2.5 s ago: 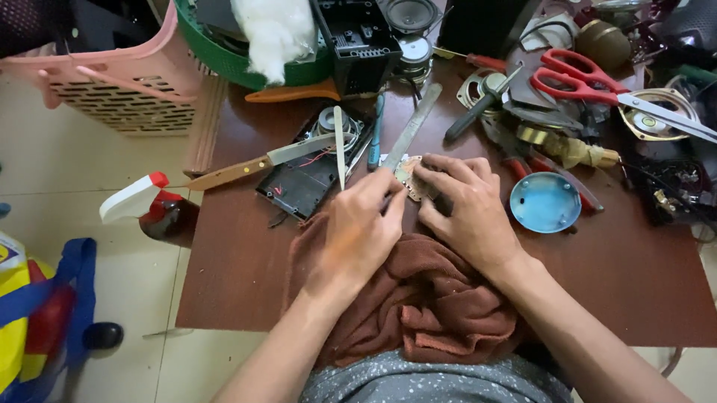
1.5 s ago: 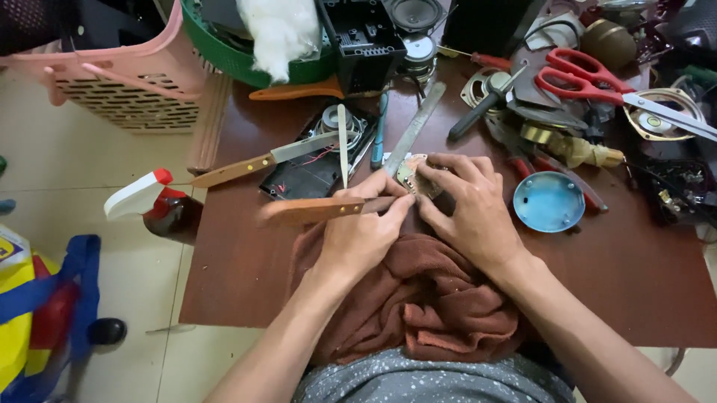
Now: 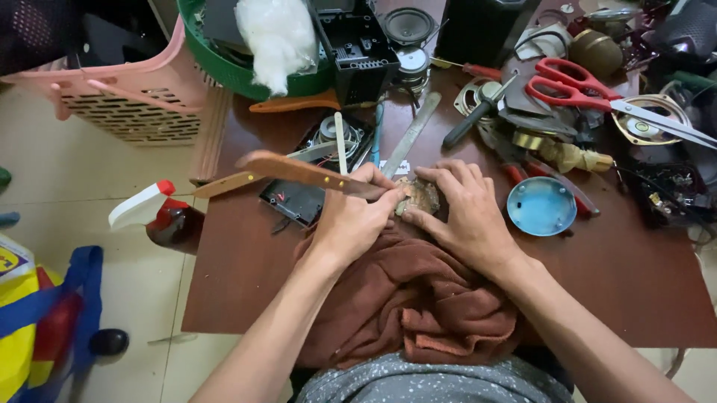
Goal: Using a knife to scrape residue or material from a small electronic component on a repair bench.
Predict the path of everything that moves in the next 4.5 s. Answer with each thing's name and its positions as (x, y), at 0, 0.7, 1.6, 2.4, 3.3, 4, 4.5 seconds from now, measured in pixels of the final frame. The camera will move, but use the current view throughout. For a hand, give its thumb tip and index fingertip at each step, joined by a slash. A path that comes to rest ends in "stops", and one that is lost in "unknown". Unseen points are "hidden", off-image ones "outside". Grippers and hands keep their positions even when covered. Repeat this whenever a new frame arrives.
wooden-handled knife: (325, 179) (325, 186) (327, 196) (328, 191) (332, 174) stops

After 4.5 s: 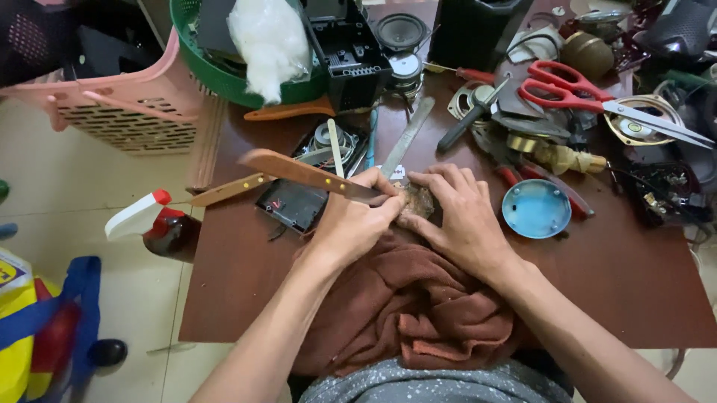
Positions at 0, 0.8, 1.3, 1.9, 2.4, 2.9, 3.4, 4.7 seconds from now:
wooden-handled knife: (325, 181) (332, 199) (339, 211) (325, 182) (326, 182) (327, 194) (333, 188) (334, 181)

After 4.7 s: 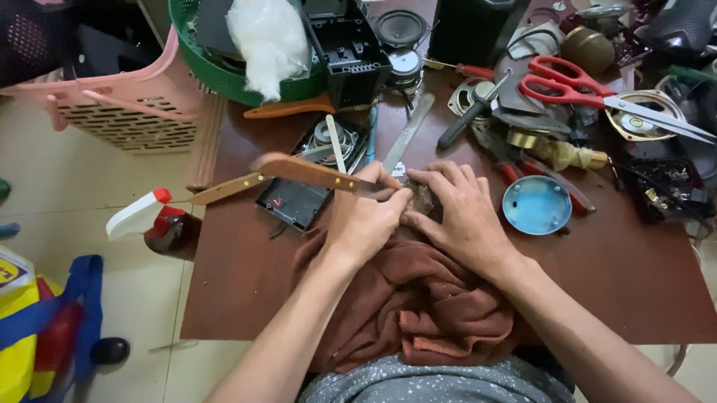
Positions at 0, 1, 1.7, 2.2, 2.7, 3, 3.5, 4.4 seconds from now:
wooden-handled knife: (334, 179) (329, 190) (324, 175) (322, 172) (323, 176) (325, 171) (322, 179) (319, 208)

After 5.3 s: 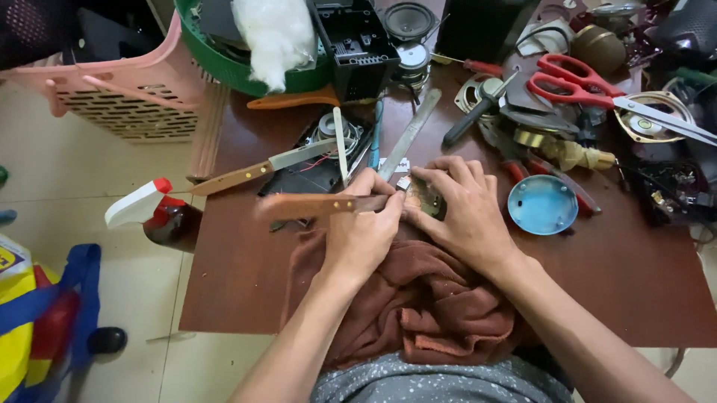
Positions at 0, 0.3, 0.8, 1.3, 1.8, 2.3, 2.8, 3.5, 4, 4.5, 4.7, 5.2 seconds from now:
wooden-handled knife: (334, 204) (330, 196) (336, 203) (340, 205) (349, 225) (371, 278) (391, 271) (418, 270) (424, 266) (425, 265) (423, 266) (419, 269)
left hand: (401, 197)/(394, 199) (404, 194)/(396, 195) (401, 195)/(396, 198) (403, 194)/(397, 197) (406, 199)/(399, 200) (403, 214)/(409, 214) (407, 216)/(412, 213) (397, 222)/(412, 219) (397, 220)/(412, 219) (400, 218)/(412, 217) (401, 223)/(410, 220) (401, 224)/(411, 218)
right hand: (405, 212)/(415, 171) (405, 213)/(415, 171) (405, 213)/(415, 170) (408, 214)/(414, 170) (411, 213)/(411, 168) (411, 215)/(412, 171) (413, 216)/(413, 172) stops

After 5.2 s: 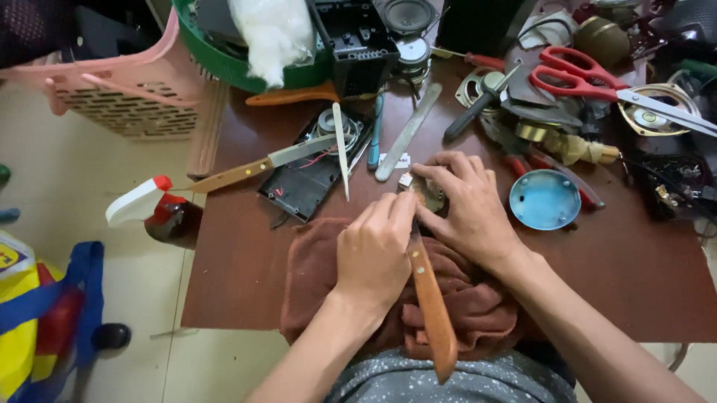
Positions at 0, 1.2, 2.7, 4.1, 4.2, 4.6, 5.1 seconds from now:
wooden-handled knife: (420, 266) (415, 267) (413, 265) (405, 259) (410, 261) (408, 259) (387, 256)
left hand: (401, 221)/(412, 215) (401, 219)/(414, 216) (403, 213)/(414, 211) (409, 203)/(409, 204) stops

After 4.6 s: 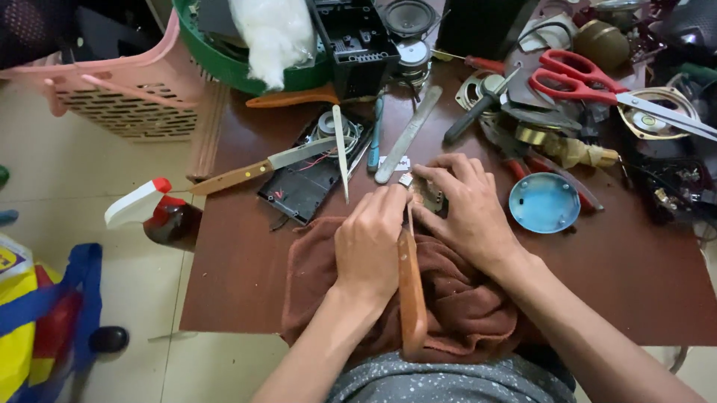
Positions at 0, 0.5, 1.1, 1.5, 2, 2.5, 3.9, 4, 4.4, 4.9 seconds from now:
wooden-handled knife: (408, 260) (387, 256) (330, 240) (343, 238) (306, 189) (304, 194) (331, 203) stops
left hand: (410, 204)/(410, 204) (413, 203)/(410, 203) (385, 188)/(385, 188) (398, 196)/(396, 194) (391, 197)/(392, 190) (388, 194)/(390, 190) (394, 189)/(389, 191) stops
right hand: (414, 211)/(414, 168) (413, 210)/(415, 170) (454, 170)/(444, 158) (413, 196)/(433, 165) (412, 215)/(419, 164) (407, 216)/(416, 167) stops

